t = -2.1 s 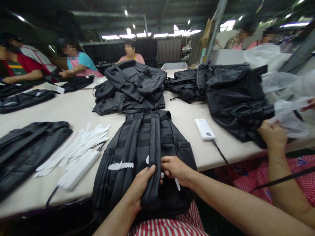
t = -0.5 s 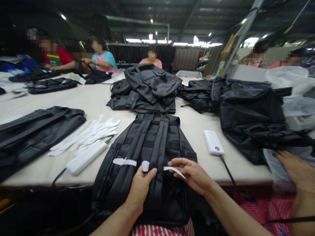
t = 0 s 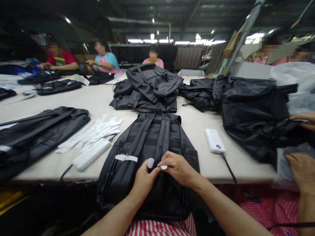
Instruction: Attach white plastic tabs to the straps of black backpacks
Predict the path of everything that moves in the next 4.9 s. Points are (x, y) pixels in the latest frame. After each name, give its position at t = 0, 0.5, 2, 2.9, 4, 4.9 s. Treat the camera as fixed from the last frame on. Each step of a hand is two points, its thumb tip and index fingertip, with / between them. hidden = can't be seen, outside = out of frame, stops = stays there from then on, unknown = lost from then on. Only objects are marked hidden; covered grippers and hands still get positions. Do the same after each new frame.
white plastic tab: (157, 165) (154, 163) (150, 166) stops
left hand: (160, 167)/(157, 165) (156, 170)/(159, 171) (148, 167)/(149, 169) (151, 166)/(149, 170) (150, 165)/(148, 169) (144, 161)/(142, 165)
right hand: (162, 167)/(157, 170) (158, 164)/(156, 162) (154, 165)/(154, 167) (160, 168)/(157, 161) (160, 167)/(161, 170) (163, 162)/(161, 163)

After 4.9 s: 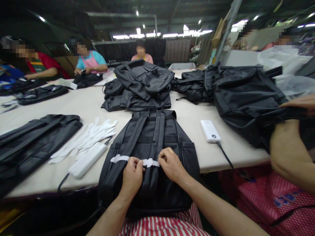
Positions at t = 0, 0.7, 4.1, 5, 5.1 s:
black backpack with white tabs: (150, 161) (147, 163) (58, 104) stops
black backpack with buckled flap: (145, 79) (145, 79) (150, 122) (155, 134) (151, 144)
left hand: (142, 160)/(141, 164) (147, 162)/(146, 166) (101, 137)/(118, 135) (130, 174)/(135, 159) (140, 208)/(148, 194)
right hand: (161, 158)/(159, 160) (158, 158)/(166, 145) (169, 132)/(171, 121) (203, 111)/(211, 121) (202, 97)/(206, 101)

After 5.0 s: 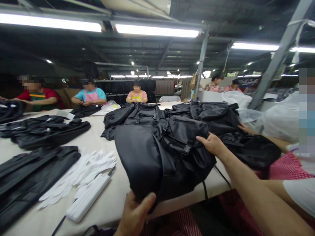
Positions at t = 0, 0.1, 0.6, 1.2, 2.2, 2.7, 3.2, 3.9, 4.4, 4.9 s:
black backpack with buckled flap: (165, 157) (162, 167) (164, 182) (164, 180) (164, 167) (161, 165) (162, 170) (161, 180) (160, 178) (158, 179)
left hand: (153, 193)/(152, 181) (166, 225)/(168, 215) (133, 187)/(127, 180) (137, 179)/(134, 173) (140, 137)/(143, 136) (141, 137)/(146, 136) (145, 149)/(147, 149) (149, 161)/(150, 158) (147, 154)/(149, 159) (153, 152)/(150, 158)
right hand: (197, 137)/(204, 144) (194, 127)/(197, 129) (195, 158)/(198, 154) (188, 155)/(188, 153) unknown

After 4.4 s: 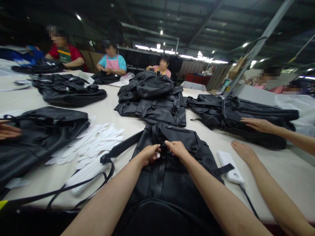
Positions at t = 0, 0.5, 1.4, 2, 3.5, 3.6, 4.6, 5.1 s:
black backpack with buckled flap: (170, 180) (168, 182) (174, 186) (174, 187) (168, 186) (169, 187) (173, 191) (175, 177)
left hand: (160, 146)/(161, 152) (168, 147)/(162, 152) (167, 148)/(163, 154) (167, 146)/(163, 151) (201, 160)/(193, 162) (201, 160)/(193, 162) (177, 155)/(179, 148) (163, 134)/(160, 136)
right hand: (167, 141)/(169, 149) (164, 155)/(167, 160) (160, 179)/(156, 179) (212, 175)/(204, 169) (207, 198)/(203, 196) (208, 213)/(202, 207) (221, 170)/(214, 163) unknown

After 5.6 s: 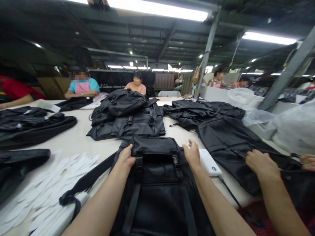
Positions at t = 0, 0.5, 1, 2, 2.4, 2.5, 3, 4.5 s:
black backpack with buckled flap: (157, 189) (156, 195) (151, 213) (147, 212) (148, 210) (148, 210) (145, 214) (152, 196)
left hand: (134, 143)/(137, 141) (133, 145)/(133, 143) (156, 175)/(156, 184) (147, 234)/outside (145, 207)/(144, 223) (144, 206)/(144, 222) (142, 221)/outside unknown

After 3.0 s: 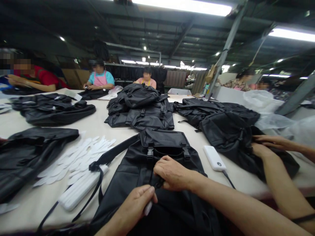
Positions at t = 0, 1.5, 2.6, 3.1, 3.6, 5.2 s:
black backpack with buckled flap: (157, 184) (161, 176) (159, 177) (158, 180) (160, 177) (165, 175)
right hand: (160, 182)/(158, 176) (166, 153)/(159, 150) (149, 215)/(143, 207) (166, 154)/(161, 147) (171, 184)/(166, 184) (178, 151)/(171, 157)

